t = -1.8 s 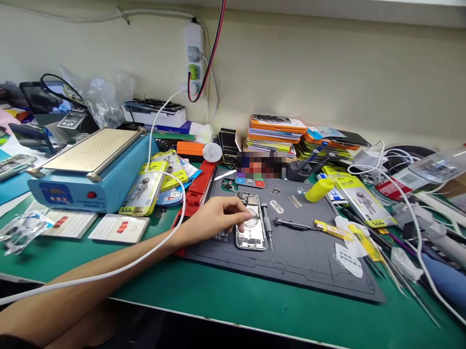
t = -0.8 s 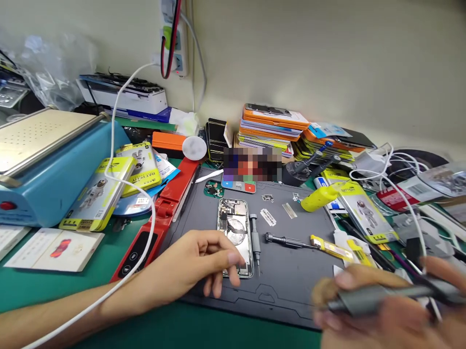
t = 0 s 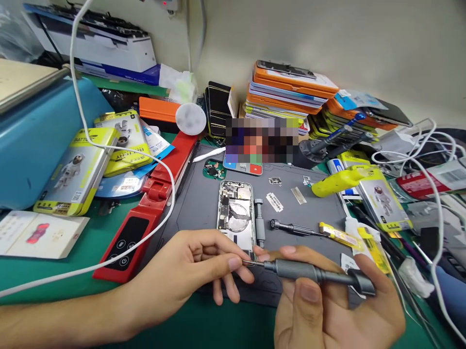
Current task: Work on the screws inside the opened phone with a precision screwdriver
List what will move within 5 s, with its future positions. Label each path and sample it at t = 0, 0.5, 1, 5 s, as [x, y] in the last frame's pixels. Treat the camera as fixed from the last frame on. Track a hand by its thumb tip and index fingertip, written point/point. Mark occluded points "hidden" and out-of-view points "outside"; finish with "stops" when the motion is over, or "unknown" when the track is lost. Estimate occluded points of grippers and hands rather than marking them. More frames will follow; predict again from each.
gray precision screwdriver with wide cap: [309, 272] [304, 268] [305, 268] [259, 259]
right hand: [299, 267]/[353, 256] [298, 267]/[349, 254] [302, 264]/[345, 249] [256, 257]/[252, 244]

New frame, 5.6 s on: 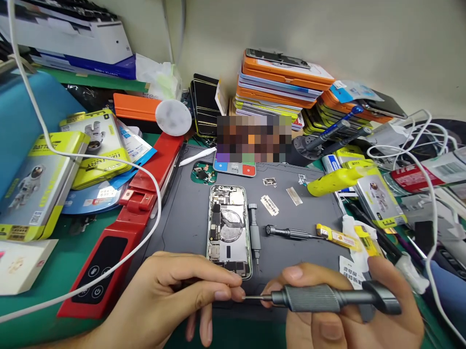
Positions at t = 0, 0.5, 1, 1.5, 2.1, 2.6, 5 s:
gray precision screwdriver with wide cap: [277, 284] [298, 286] [293, 282] [292, 282] [291, 293] [294, 287] hidden
left hand: [234, 285]/[242, 286] [228, 292]/[253, 300] [235, 302]/[253, 307] [236, 311]/[253, 304] outside outside [248, 273]/[254, 288]

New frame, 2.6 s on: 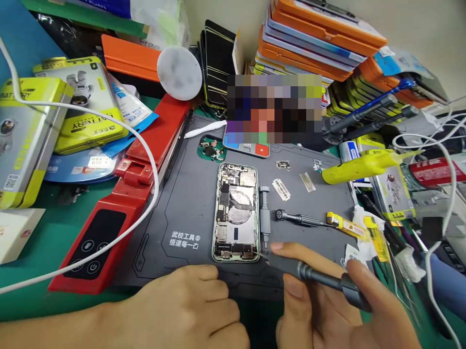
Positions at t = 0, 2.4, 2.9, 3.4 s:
left hand: outside [266, 260]/[269, 274] [266, 265]/[266, 279] [269, 277]/[267, 283]

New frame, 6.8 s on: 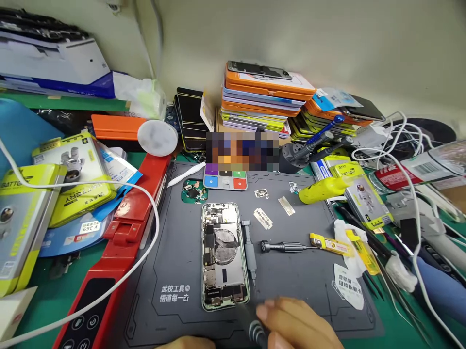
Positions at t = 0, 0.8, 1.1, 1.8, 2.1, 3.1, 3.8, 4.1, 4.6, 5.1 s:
gray precision screwdriver with wide cap: hidden hidden [343, 301] [287, 258] hidden hidden hidden [266, 245] stops
gray precision screwdriver with ringed grip: [250, 252] [250, 252] [250, 252] [250, 252] [250, 252] [254, 236] [256, 240] [254, 306] [246, 290] [212, 318]
slim black screwdriver: [286, 247] [286, 247] [286, 247] [286, 247] [283, 223] hidden hidden [284, 230] stops

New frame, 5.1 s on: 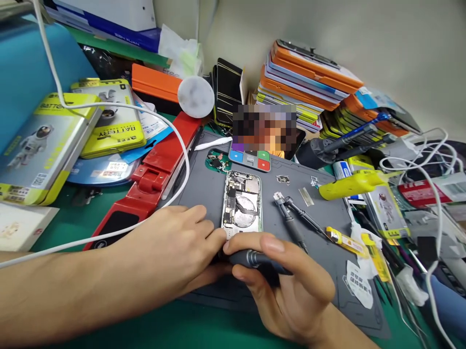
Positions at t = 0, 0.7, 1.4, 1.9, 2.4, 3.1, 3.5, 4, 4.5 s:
gray precision screwdriver with ringed grip: [256, 260] [244, 263] [280, 257] [292, 248] [268, 253] [263, 255] [247, 274] [253, 267] [291, 244]
left hand: [221, 264]/[210, 253] [221, 261]/[214, 253] [223, 246]/[217, 252] [235, 278]/[217, 291] [227, 259]/[201, 285] [208, 232]/[210, 257] [198, 236]/[206, 258] [220, 238]/[227, 255] [225, 244]/[231, 255]
right hand: [239, 269]/[260, 232] [231, 279]/[216, 261] [252, 265]/[315, 234] [268, 265]/[344, 227] [253, 265]/[285, 223] [251, 265]/[276, 234] [230, 298]/[235, 264] [257, 284]/[251, 245] [275, 255]/[311, 214]

